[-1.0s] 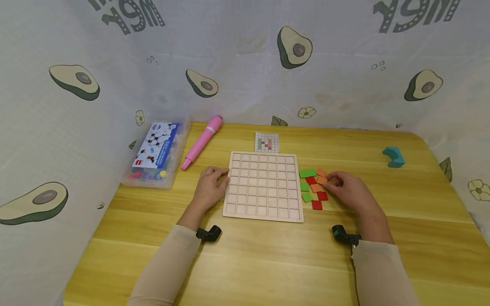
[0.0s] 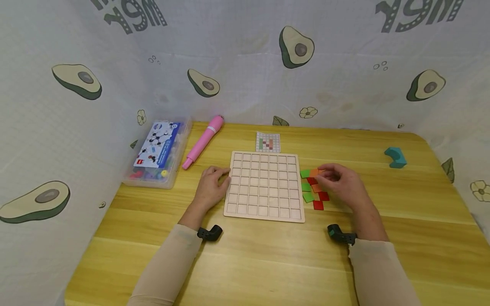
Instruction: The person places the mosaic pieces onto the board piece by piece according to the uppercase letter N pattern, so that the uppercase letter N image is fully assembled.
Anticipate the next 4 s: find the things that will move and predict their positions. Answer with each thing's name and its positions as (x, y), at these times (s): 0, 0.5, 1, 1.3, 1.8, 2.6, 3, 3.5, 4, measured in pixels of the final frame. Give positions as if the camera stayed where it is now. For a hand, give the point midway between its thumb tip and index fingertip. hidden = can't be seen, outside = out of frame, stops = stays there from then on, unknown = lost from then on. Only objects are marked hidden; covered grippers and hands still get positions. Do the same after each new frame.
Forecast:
orange square tile: (315, 173) (294, 171) (280, 171) (276, 174) stops
right hand: (327, 174) (307, 172) (291, 172) (287, 173) (287, 173) (291, 172) (315, 169) (339, 172) (337, 174)

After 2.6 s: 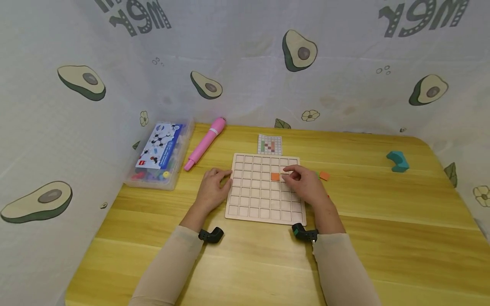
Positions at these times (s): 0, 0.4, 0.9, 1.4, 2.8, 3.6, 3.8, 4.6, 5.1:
orange square tile: (324, 176) (324, 176) (324, 176) (325, 176) (324, 172) (299, 174) (293, 175) (277, 184) (276, 185)
right hand: (293, 174) (317, 172) (341, 175) (339, 177) (336, 173) (313, 177) (307, 178) (290, 186) (289, 188)

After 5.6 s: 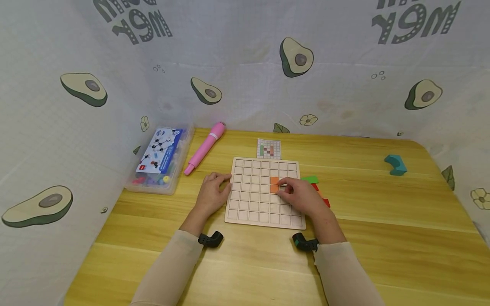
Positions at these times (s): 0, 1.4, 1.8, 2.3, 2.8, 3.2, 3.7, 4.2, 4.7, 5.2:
orange square tile: hidden (317, 194) (317, 194) (320, 192) (321, 193) (321, 193) (320, 193) (311, 191) (301, 192) (287, 197)
right hand: (286, 192) (328, 190) (326, 194) (331, 195) (335, 196) (334, 195) (333, 196) (324, 194) (312, 195) (298, 199)

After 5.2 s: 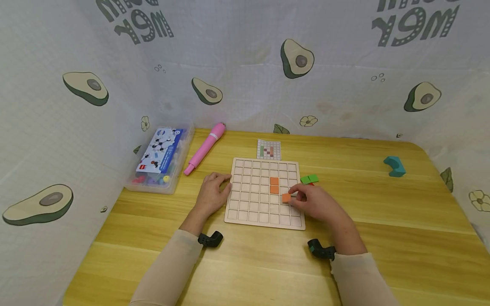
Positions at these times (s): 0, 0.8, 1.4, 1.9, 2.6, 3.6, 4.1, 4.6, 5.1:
orange square tile: (286, 198) (278, 198) stops
right hand: (298, 200) (289, 200) (288, 201) (292, 199) (325, 189) (328, 189) (329, 189) (327, 189) (317, 192)

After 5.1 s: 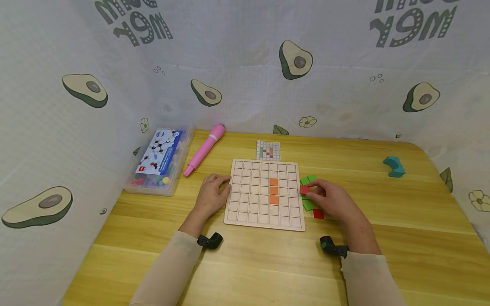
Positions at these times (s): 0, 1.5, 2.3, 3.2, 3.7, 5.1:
red square tile: (305, 190) (276, 209) stops
red square tile: (332, 208) (332, 208) (332, 208) (332, 208) (335, 209) (306, 203)
right hand: (317, 192) (288, 213) (288, 212) (334, 210) (347, 211) (316, 208)

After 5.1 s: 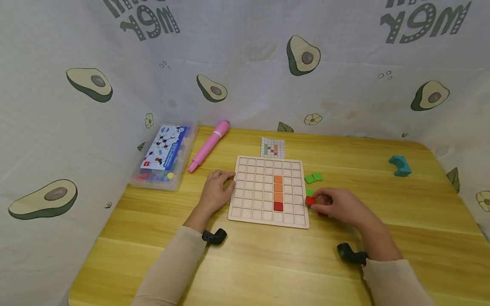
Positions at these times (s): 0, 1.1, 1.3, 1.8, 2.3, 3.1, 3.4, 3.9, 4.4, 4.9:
red square tile: (311, 201) (275, 196) (271, 196) stops
right hand: (322, 206) (287, 200) (283, 199) (281, 197) (277, 199) (298, 198) (315, 203) (331, 209) (335, 214) (335, 214)

